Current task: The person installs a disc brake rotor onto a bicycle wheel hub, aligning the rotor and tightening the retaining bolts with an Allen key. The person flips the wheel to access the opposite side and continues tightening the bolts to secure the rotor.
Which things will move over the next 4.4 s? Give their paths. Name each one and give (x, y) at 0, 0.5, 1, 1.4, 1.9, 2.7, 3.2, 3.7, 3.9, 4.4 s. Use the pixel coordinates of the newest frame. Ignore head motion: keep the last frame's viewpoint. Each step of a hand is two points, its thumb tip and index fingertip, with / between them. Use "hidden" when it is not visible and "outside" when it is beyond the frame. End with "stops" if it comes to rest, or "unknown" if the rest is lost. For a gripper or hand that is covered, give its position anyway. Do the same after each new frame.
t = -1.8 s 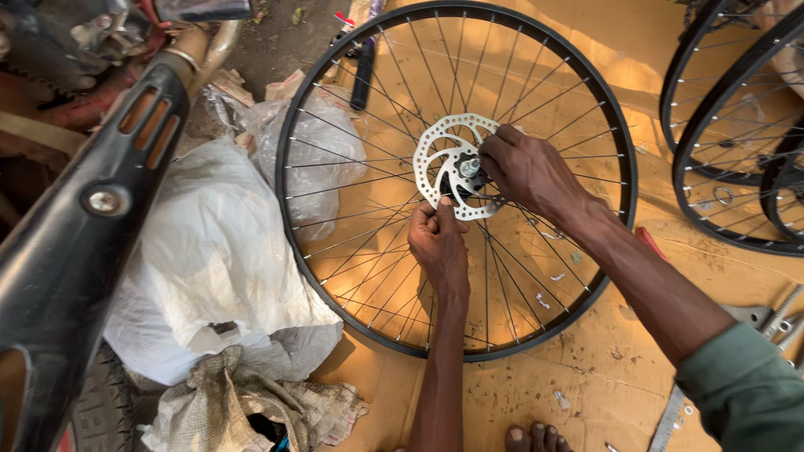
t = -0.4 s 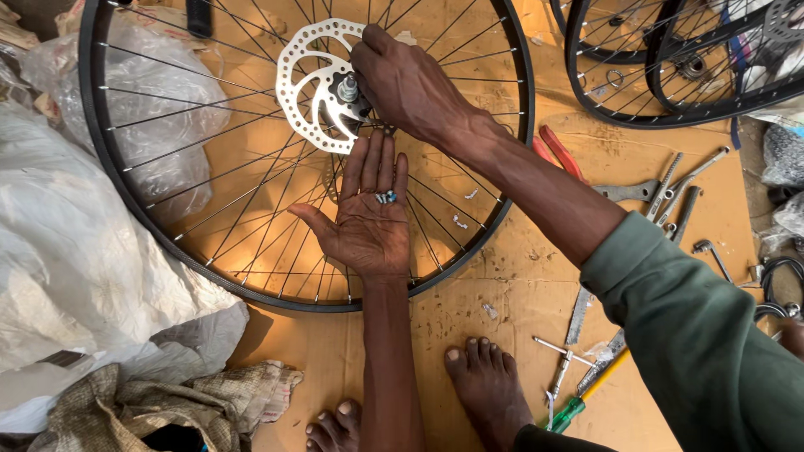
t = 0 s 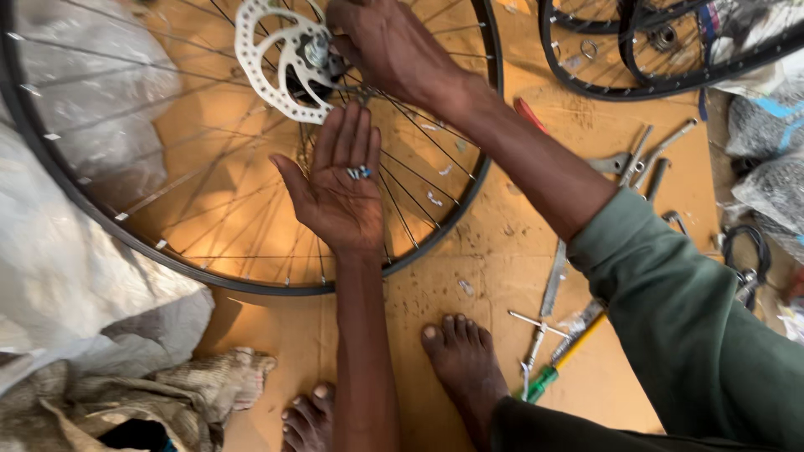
black spoked bicycle wheel: (258, 78) (309, 122) (309, 122) (260, 71) (251, 76) (252, 80) stops
silver disc brake rotor: (301, 55) (331, 92) (331, 92) (317, 36) (320, 40) stops
left hand: (271, 162)/(338, 111) (281, 156)/(349, 113) (315, 137)/(347, 113) (351, 105)/(357, 109) (353, 101)/(366, 118) (356, 102)/(373, 122) (356, 107)/(373, 126) (356, 105)/(371, 123) stops
right hand: (328, 53)/(324, 18) (563, 189)/(560, 177) (532, 267)/(532, 262) (425, 93)/(421, 86) (362, 47)/(360, 23) (353, 49)/(353, 30) (354, 55)/(348, 48) (351, 60)/(348, 46) (350, 58)/(350, 46) (357, 57)/(350, 45)

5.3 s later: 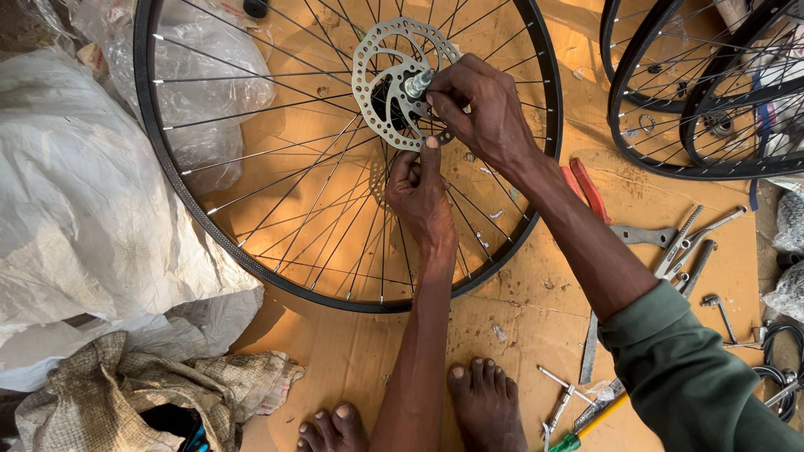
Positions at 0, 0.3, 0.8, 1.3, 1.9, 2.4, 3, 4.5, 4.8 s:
black spoked bicycle wheel: (348, 109) (347, 108) (345, 100) (347, 99) (356, 107) (358, 96) (362, 106) (353, 109) (354, 110)
silver disc brake rotor: (411, 84) (412, 84) (412, 85) (412, 84) (412, 84) (411, 68) (396, 92) (406, 89) (406, 89)
small steel rotor bolt: hidden hidden hidden hidden hidden (488, 171) hidden (422, 103) (421, 103)
left hand: (430, 141)/(437, 155) (429, 143)/(437, 154) (430, 144)/(436, 161) (428, 143)/(434, 155) (466, 185)/(494, 184) (408, 160)/(376, 141) (379, 192)/(422, 192) (448, 186)/(458, 196) (449, 186)/(460, 194)
right hand: (431, 98)/(435, 92) (430, 95)/(440, 87) (428, 100)/(442, 94) (430, 98)/(438, 87) (499, 183)/(470, 191) (500, 184)/(493, 179) (422, 211)/(414, 203) (427, 104)/(424, 95) (428, 101)/(428, 93)

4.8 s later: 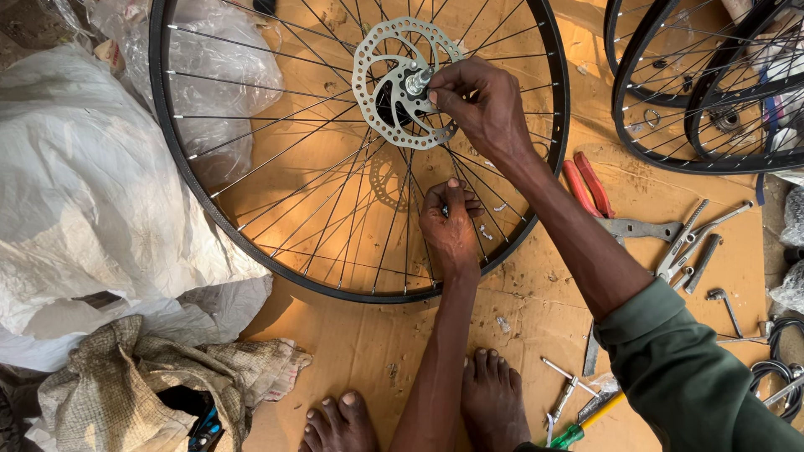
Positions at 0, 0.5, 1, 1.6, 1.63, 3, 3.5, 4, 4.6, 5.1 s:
handful of small blue-tipped bolts: (446, 210) (446, 209) (447, 209) (447, 209) (447, 209) (446, 209) (446, 209) (445, 208) (468, 203) (472, 191)
left hand: (453, 178)/(464, 187) (453, 177)/(464, 186) (455, 178)/(464, 185) (454, 178)/(464, 185) (454, 177)/(464, 185) (454, 176)/(462, 184) (454, 178)/(463, 184) (453, 177)/(463, 184) (441, 170)/(472, 166) (433, 175)/(473, 152)
right hand: (432, 94)/(432, 85) (433, 97)/(438, 88) (434, 97)/(439, 88) (433, 95)/(438, 89) (432, 95)/(438, 90) (429, 97)/(434, 87) (430, 96)/(438, 91) (434, 97)/(442, 91) (454, 111)/(464, 111) (497, 199)/(491, 187)

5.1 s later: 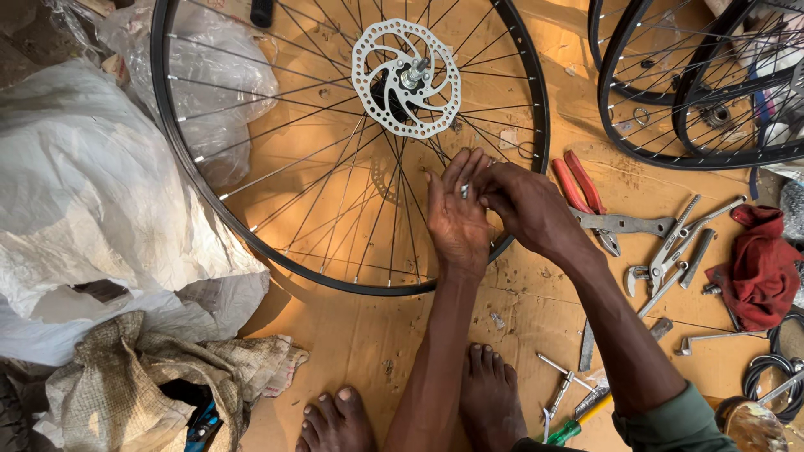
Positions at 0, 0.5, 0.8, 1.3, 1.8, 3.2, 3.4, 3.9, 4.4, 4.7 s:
left hand: (426, 175)/(465, 153) (429, 172)/(463, 161) (432, 172)/(469, 161) (433, 173)/(469, 161) (437, 171)/(471, 162) stops
right hand: (488, 198)/(482, 186) (441, 99)/(434, 89) (428, 100)/(423, 93) (421, 95)/(424, 90) (426, 100)/(426, 94) (422, 97)/(424, 90) (417, 98)/(422, 91) (424, 103)/(425, 92) (420, 99)/(426, 91) (417, 100)/(424, 90)

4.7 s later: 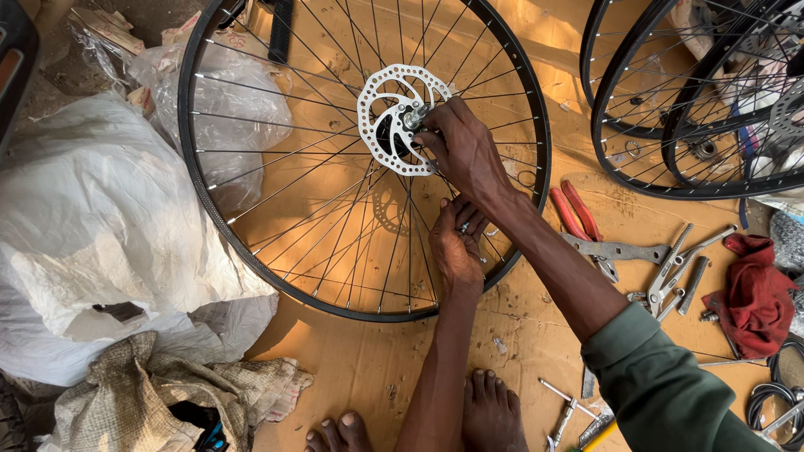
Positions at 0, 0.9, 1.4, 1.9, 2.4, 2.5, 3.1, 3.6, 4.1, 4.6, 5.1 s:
small steel rotor bolt: hidden hidden (480, 201) (443, 136) hidden hidden hidden hidden hidden hidden hidden
left hand: (443, 201)/(467, 194) (420, 209)/(464, 192) (422, 192)/(405, 193) (430, 201)/(430, 225) (486, 215)/(478, 208) (493, 209)/(481, 200) (503, 209)/(492, 204) (503, 212)/(492, 212) (503, 211)/(491, 209) (492, 203)/(488, 203) (425, 214)/(463, 190)
right hand: (421, 134)/(428, 125) (469, 241)/(463, 225) (488, 203)/(482, 191) (452, 143)/(449, 135) (434, 134)/(427, 125) (435, 140)/(425, 130) (422, 138)/(426, 129) (422, 138)/(428, 129) (421, 134)/(434, 133) (429, 143)/(440, 140) (475, 243)/(478, 233)

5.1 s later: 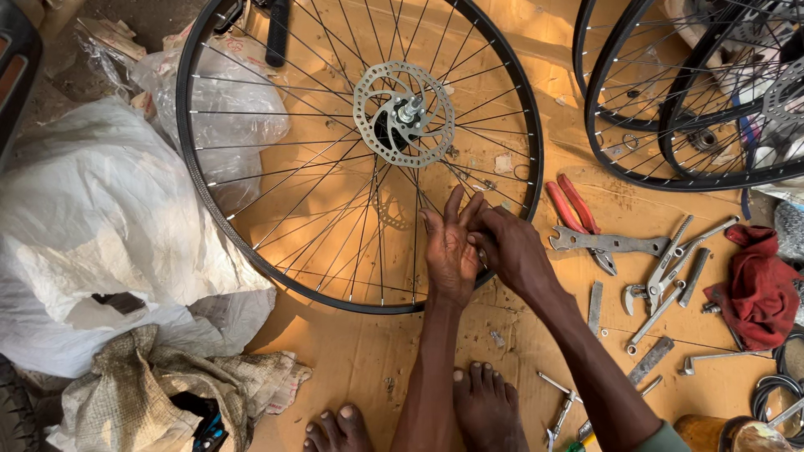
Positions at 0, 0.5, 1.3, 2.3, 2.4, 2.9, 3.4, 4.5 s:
small steel rotor bolt: hidden (482, 195) (416, 126) hidden hidden hidden hidden hidden
left hand: (421, 210)/(459, 186) (419, 210)/(396, 193) (514, 267)/(504, 222) (521, 262)/(518, 237) stops
right hand: (472, 237)/(474, 228) (488, 198)/(484, 192) (423, 128)/(421, 118) (407, 130)/(412, 121) (409, 135)/(413, 120) (416, 132)/(418, 123) stops

